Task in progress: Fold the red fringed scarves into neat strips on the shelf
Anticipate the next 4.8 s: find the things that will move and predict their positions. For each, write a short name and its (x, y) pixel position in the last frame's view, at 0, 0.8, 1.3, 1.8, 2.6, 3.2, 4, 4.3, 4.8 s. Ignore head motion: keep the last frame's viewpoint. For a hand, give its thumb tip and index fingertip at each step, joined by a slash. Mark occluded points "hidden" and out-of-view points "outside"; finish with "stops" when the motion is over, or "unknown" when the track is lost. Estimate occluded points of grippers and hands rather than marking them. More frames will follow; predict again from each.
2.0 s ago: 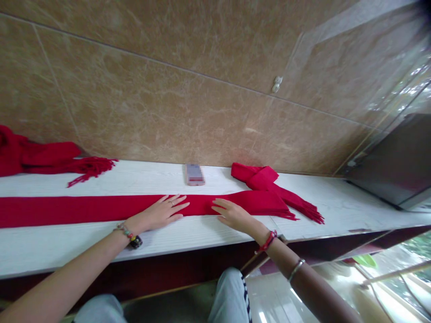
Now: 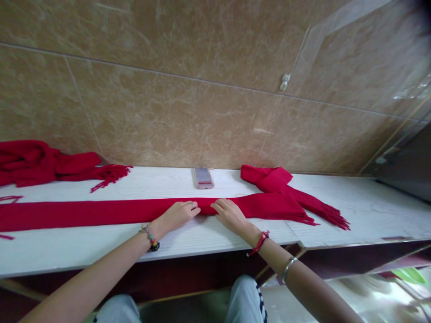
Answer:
red fringed scarf: (205, 206) (209, 206) (208, 207) (197, 208) (189, 208) (199, 207) (188, 209) (187, 208) (188, 205)
left hand: (193, 213)/(197, 213) (196, 217)/(206, 213) (197, 219)/(205, 209) (181, 214)/(186, 202) (184, 215)/(185, 201) (184, 215)/(185, 200) (198, 201)/(198, 202) (200, 200)/(201, 201) (202, 196)/(201, 197)
right hand: (216, 211)/(212, 209) (222, 213)/(220, 214) (227, 216)/(214, 213) (206, 218)/(205, 202) (198, 216)/(194, 203) (261, 204)/(255, 196) (202, 219)/(202, 219) (199, 212)/(198, 213) (202, 211)/(200, 212)

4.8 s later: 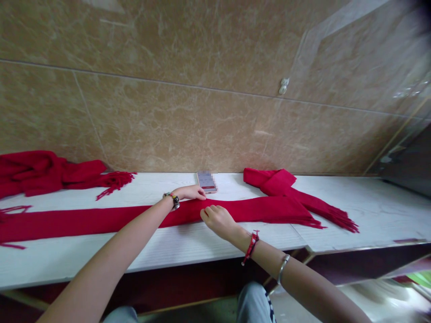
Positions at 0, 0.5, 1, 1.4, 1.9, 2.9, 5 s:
red fringed scarf: (193, 211) (197, 206) (232, 184) (275, 200) (280, 202) (224, 194) (177, 219)
left hand: (206, 201)/(205, 202) (213, 193)/(213, 194) (249, 167)/(250, 165) (302, 174)/(303, 169) (272, 219)/(277, 197) (176, 186)/(192, 179) (68, 218)/(77, 208)
right hand: (207, 216)/(205, 217) (212, 210)/(208, 208) (259, 181)/(251, 179) (319, 191)/(306, 187) (317, 200)/(301, 193) (251, 207)/(242, 190) (200, 228)/(193, 214)

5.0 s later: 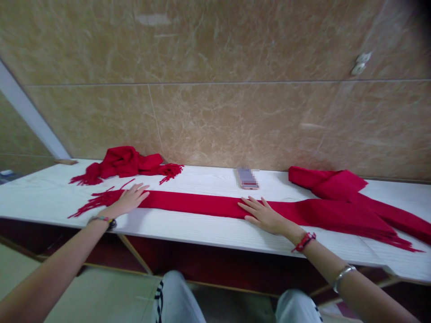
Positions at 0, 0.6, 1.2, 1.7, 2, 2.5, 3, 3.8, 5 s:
red fringed scarf: (222, 206) (223, 206) (222, 206) (223, 206) (229, 206) (245, 207) (250, 208) (239, 207) (243, 205)
left hand: (145, 194)/(149, 187) (202, 209)/(210, 200) (188, 208)/(205, 206) (197, 212)/(208, 212) (220, 212)/(226, 201) (228, 209)/(231, 196) (240, 212)/(244, 201) (247, 201)/(247, 202) (253, 199)/(253, 200)
right hand: (245, 217)/(237, 204) (242, 219)/(233, 209) (243, 216)/(234, 213) (243, 220)/(234, 213) (236, 219)/(231, 204) (269, 215)/(266, 200) (269, 215)/(265, 201) (255, 218)/(255, 220) (261, 210)/(260, 213)

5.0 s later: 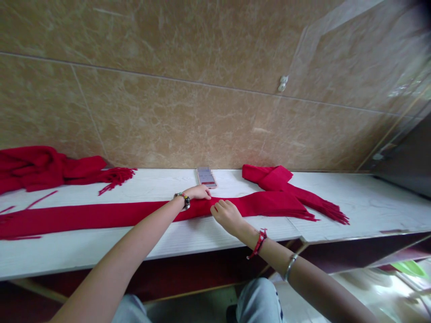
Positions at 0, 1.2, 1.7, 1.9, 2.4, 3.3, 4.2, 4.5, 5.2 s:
red fringed scarf: (200, 208) (266, 206) (266, 192) (268, 195) (275, 198) (271, 200) (273, 201) (274, 202) (228, 205)
left hand: (211, 200)/(210, 201) (287, 200)/(283, 184) (248, 201)/(257, 190) (267, 213)/(262, 190) (268, 206)/(272, 195) (249, 201)/(269, 199) (274, 203)/(271, 192) (276, 198)/(272, 186) (210, 201)/(211, 187)
right hand: (216, 211)/(215, 213) (308, 203)/(294, 197) (307, 193)/(294, 187) (303, 187)/(292, 182) (306, 203)/(293, 195) (303, 204)/(289, 195) (280, 202)/(273, 196) (278, 196)/(272, 189) (235, 193)/(229, 182)

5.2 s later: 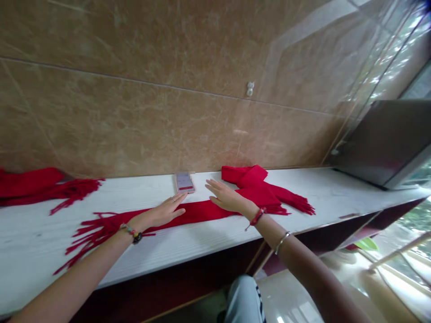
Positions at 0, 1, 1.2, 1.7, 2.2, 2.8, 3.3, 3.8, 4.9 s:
red fringed scarf: (204, 211) (213, 211) (217, 209) (215, 210) (213, 211) (208, 211) (207, 212) (211, 211) (203, 208)
left hand: (185, 210)/(187, 194) (142, 239)/(153, 211) (99, 234)/(125, 215) (99, 238)/(116, 232) unknown
right hand: (211, 198)/(204, 187) (172, 218)/(165, 212) (172, 218)/(166, 212) (172, 219)/(166, 213) (172, 219)/(165, 213) (170, 220)/(165, 214) (170, 220)/(165, 214) (171, 220)/(164, 215) (248, 196)/(242, 189)

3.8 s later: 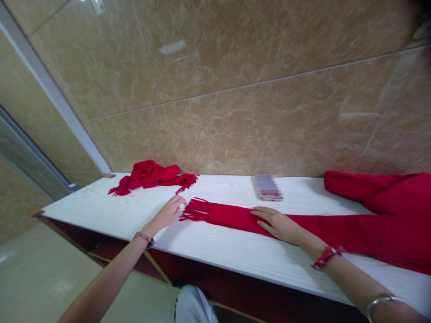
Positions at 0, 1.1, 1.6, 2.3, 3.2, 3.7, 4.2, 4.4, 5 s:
red fringed scarf: (317, 229) (297, 219) (299, 222) (303, 227) (304, 225) (293, 224) (292, 222) (285, 220) (283, 221)
left hand: (180, 209)/(188, 208) (234, 216)/(239, 206) (264, 223)/(267, 210) (283, 238)/(288, 221) (277, 234)/(278, 228) (274, 228)/(284, 223) (268, 224)/(275, 226) (269, 224)/(275, 225) (255, 222)/(260, 225)
right hand: (257, 221)/(249, 213) (404, 227)/(383, 210) (353, 221)/(336, 204) (334, 234)/(319, 216) (344, 236)/(334, 233) (310, 236)/(302, 232) (306, 230)/(302, 228) (295, 230)/(295, 232) (297, 233)/(294, 234)

